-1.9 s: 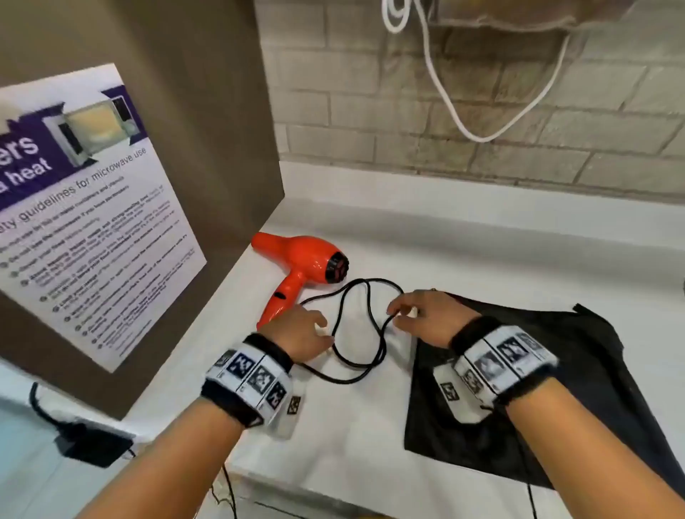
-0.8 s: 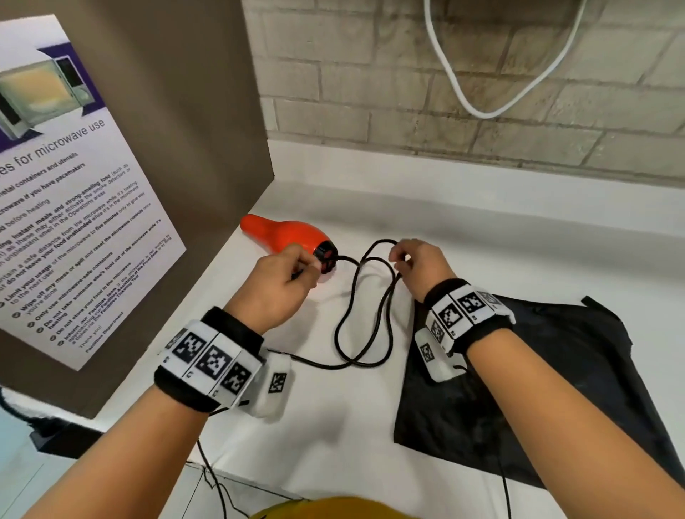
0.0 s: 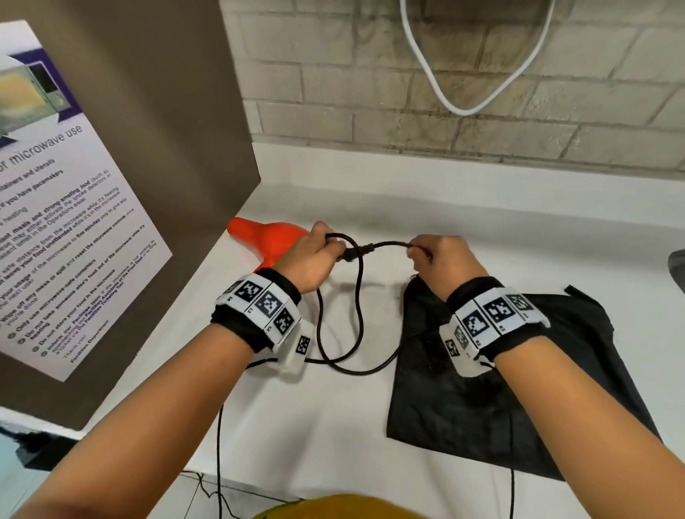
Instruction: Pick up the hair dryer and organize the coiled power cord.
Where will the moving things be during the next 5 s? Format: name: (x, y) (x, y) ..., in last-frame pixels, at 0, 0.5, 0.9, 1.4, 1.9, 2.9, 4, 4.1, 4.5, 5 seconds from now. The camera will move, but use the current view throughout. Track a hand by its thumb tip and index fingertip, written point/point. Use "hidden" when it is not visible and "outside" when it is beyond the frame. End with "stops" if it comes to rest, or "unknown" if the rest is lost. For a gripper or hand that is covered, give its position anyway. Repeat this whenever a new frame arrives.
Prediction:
red hair dryer: (273, 241) (273, 241) (273, 241) (273, 241) (273, 241) (273, 241) (226, 244) (227, 240) (195, 216) (210, 210)
black power cord with plug: (356, 300) (385, 319) (372, 291) (334, 295) (359, 253) (374, 261) (375, 251) (375, 251) (381, 231) (341, 248)
left hand: (340, 239)/(338, 245) (386, 246)/(379, 227) (377, 251)/(382, 264) (321, 220)/(337, 228) (327, 176)/(346, 186) (321, 294)/(319, 296) (281, 304)/(302, 277) (280, 302)/(305, 269) (288, 266)/(308, 238) (292, 213)/(296, 193)
right hand: (412, 246)/(405, 254) (462, 226)/(463, 229) (402, 217)/(411, 224) (347, 263)/(348, 251) (425, 224)/(416, 227) (416, 257)/(427, 253) (283, 313)/(286, 306) (285, 311)/(293, 297) (277, 270)/(287, 258) (308, 184)/(302, 188)

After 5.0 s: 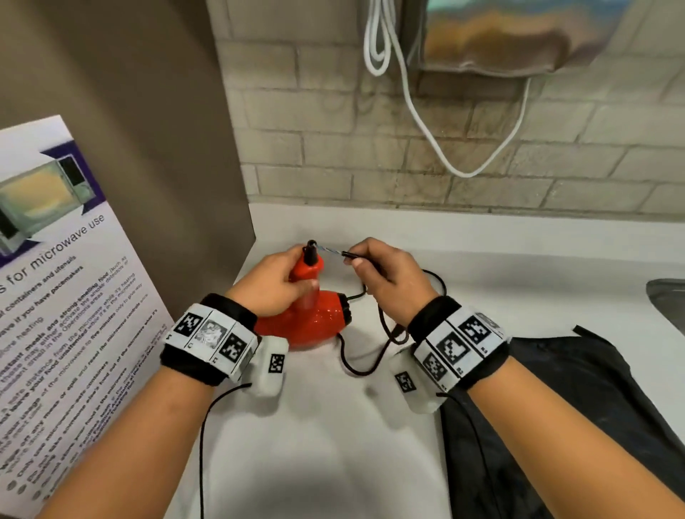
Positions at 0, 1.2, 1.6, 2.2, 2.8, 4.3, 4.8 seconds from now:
red hair dryer: (307, 318) (297, 288) (295, 296) (303, 307) (299, 300) (242, 304) (248, 296)
black power cord with plug: (377, 316) (358, 239) (343, 228) (339, 277) (316, 194) (344, 200) (308, 192)
left hand: (321, 283)/(321, 261) (300, 177)/(322, 188) (280, 158)/(310, 163) (275, 163)/(306, 150) (292, 155)/(341, 183) (273, 164)/(299, 184) (269, 161)/(299, 173)
right hand: (349, 257)/(344, 262) (376, 209)/(373, 217) (338, 202)/(330, 195) (364, 308)/(351, 286) (334, 160)/(327, 156) (312, 278)/(305, 255) (343, 213)/(344, 179)

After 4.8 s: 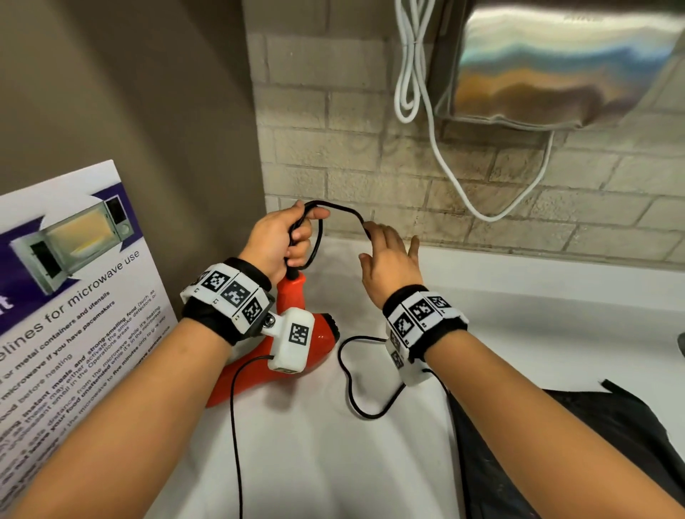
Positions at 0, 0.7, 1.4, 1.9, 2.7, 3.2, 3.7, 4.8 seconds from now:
red hair dryer: (278, 348) (293, 341) (302, 349) (288, 369) (302, 344) (306, 344) (295, 347) (293, 364)
black power cord with plug: (332, 230) (330, 246) (324, 254) (320, 262) (340, 249) (331, 253) (325, 252) (359, 268)
left hand: (299, 202)/(327, 215) (306, 201)/(335, 220) (304, 204)/(338, 217) (318, 212)/(340, 214) (338, 228)/(360, 241) (325, 219)/(346, 246) (315, 217)/(341, 244) (335, 232)/(354, 246)
right hand: (367, 254)/(369, 219) (349, 262)/(343, 238) (339, 335)/(323, 292) (331, 309)/(324, 302) (376, 223)/(351, 201) (344, 220)/(343, 217) (339, 223)/(337, 222) (414, 399)/(402, 390)

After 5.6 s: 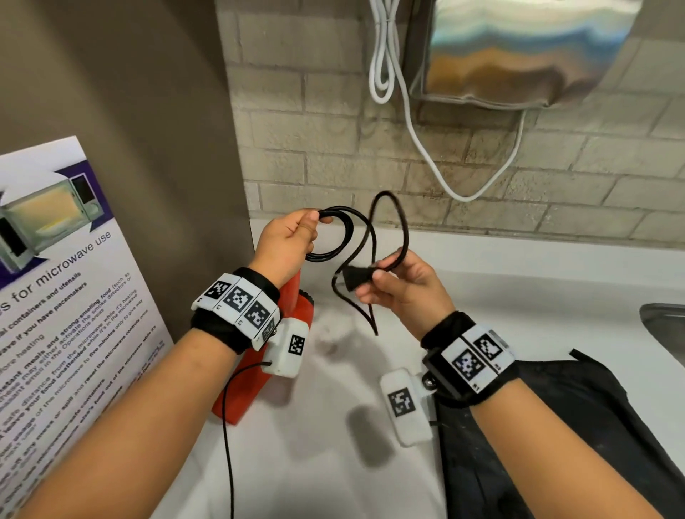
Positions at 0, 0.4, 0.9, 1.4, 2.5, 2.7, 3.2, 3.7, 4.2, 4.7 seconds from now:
black power cord with plug: (351, 246) (347, 235) (349, 241) (327, 243) (324, 229) (325, 229) (317, 231) (316, 241) (322, 249) (310, 250)
left hand: (311, 209)/(329, 217) (312, 212)/(330, 217) (319, 215)/(340, 224) (288, 202)/(296, 220) (291, 205)/(302, 211) (293, 205)/(298, 214) (293, 208)/(299, 219) (306, 210)/(326, 214) (341, 218)/(328, 232) (315, 241)/(311, 233)
right hand: (370, 275)/(381, 269) (347, 243)/(360, 242) (343, 234)/(342, 228) (360, 309)/(344, 294) (306, 265)/(295, 250) (334, 275)/(327, 276) (363, 219)/(348, 219) (322, 242)/(337, 236) (312, 255)/(307, 245) (327, 249)/(315, 256)

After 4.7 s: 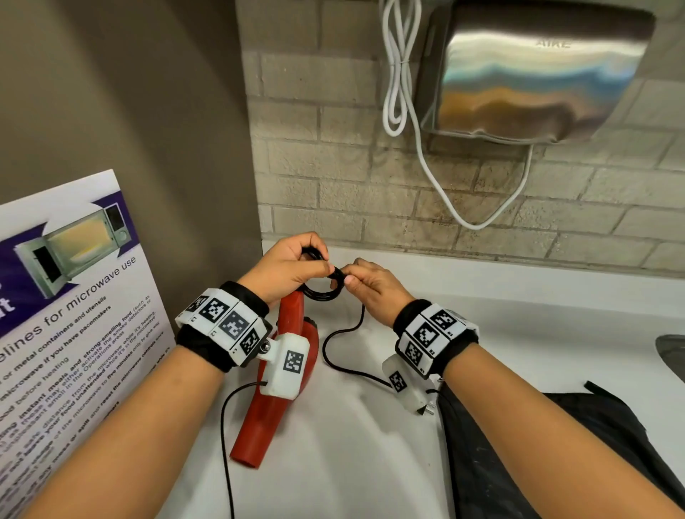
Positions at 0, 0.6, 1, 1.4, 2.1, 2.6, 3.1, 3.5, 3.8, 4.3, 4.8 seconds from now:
red hair dryer: (278, 375) (286, 367) (294, 368) (296, 364) (299, 359) (303, 360) (305, 361) (305, 358) (308, 358) (304, 356) (309, 351)
black power cord with plug: (323, 276) (331, 282) (335, 275) (335, 276) (327, 272) (329, 273) (338, 272) (342, 269) (350, 265) (357, 271) (351, 271)
left hand: (329, 268)/(326, 260) (344, 263)/(332, 254) (347, 261)/(351, 252) (341, 259)/(347, 258) (332, 244)/(340, 251) (334, 247)/(347, 241) (333, 242)/(343, 236) (338, 240)/(346, 226) (333, 238)/(340, 233) (339, 243)/(348, 246) (335, 235)/(343, 225)
right hand: (340, 276)/(328, 281) (340, 238)/(334, 236) (344, 227)/(339, 228) (346, 235)/(344, 246) (347, 235)/(352, 261) (342, 274)/(333, 261) (410, 400)/(414, 389) (394, 373)/(395, 380) (368, 310)/(374, 304) (338, 272)/(352, 269) (340, 304)/(344, 296)

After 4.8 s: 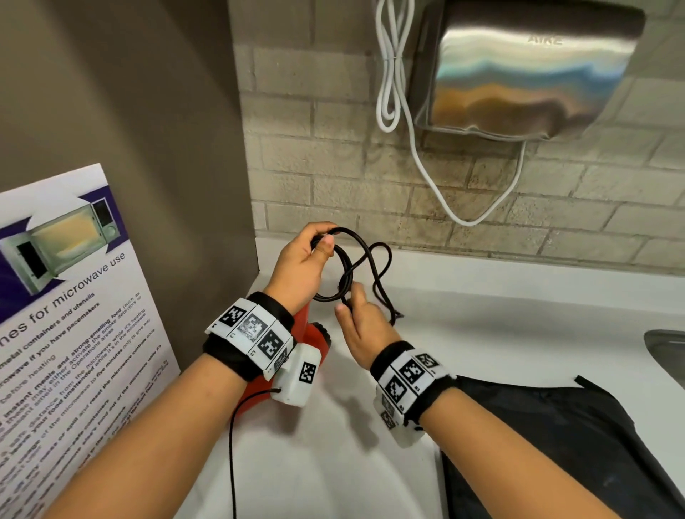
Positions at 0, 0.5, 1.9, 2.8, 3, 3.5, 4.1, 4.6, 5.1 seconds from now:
black power cord with plug: (345, 268) (328, 272) (320, 274) (329, 279) (332, 284) (330, 292) (338, 288) (336, 272) (344, 276)
left hand: (328, 231)/(336, 222) (304, 225)/(313, 219) (319, 226)/(332, 239) (321, 233)/(335, 249) (332, 241)/(335, 255) (327, 258)/(326, 264) (348, 267)/(355, 266) (327, 245)/(342, 235) (332, 242)/(338, 247)
right hand: (334, 301)/(337, 292) (350, 352)/(349, 343) (341, 293)/(329, 296) (326, 258)/(336, 264) (324, 263)/(343, 262) (351, 276)/(349, 287) (356, 227)/(349, 231) (390, 303)/(379, 304) (379, 263)/(374, 250)

